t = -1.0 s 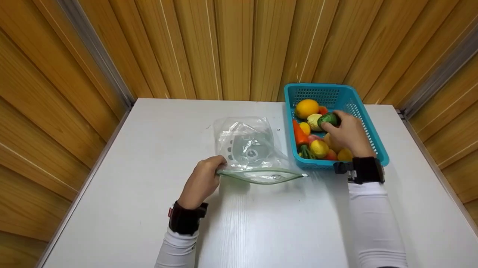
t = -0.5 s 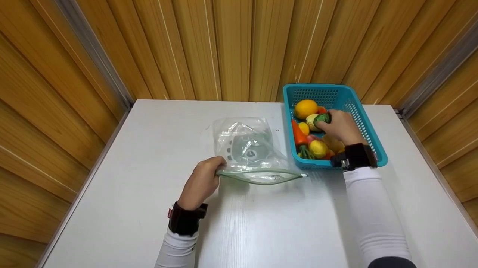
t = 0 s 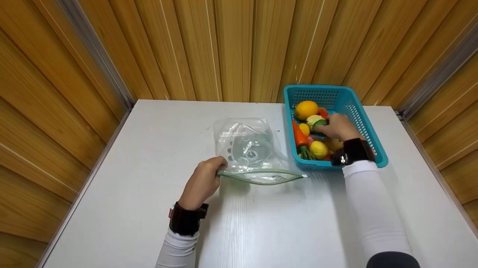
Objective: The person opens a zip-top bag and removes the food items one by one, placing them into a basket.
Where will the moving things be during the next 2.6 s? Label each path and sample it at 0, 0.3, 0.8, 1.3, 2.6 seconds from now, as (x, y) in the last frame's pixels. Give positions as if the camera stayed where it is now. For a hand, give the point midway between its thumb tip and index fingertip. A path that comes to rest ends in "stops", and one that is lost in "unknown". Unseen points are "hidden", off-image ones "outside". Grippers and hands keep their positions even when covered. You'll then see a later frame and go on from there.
clear zip-top bag with green seal: (252, 152) (252, 152) (251, 152) (251, 152) (247, 142)
left hand: (224, 174) (225, 173) (227, 172) (226, 172) (220, 161)
right hand: (323, 130) (324, 130) (326, 119) (319, 133) (295, 158)

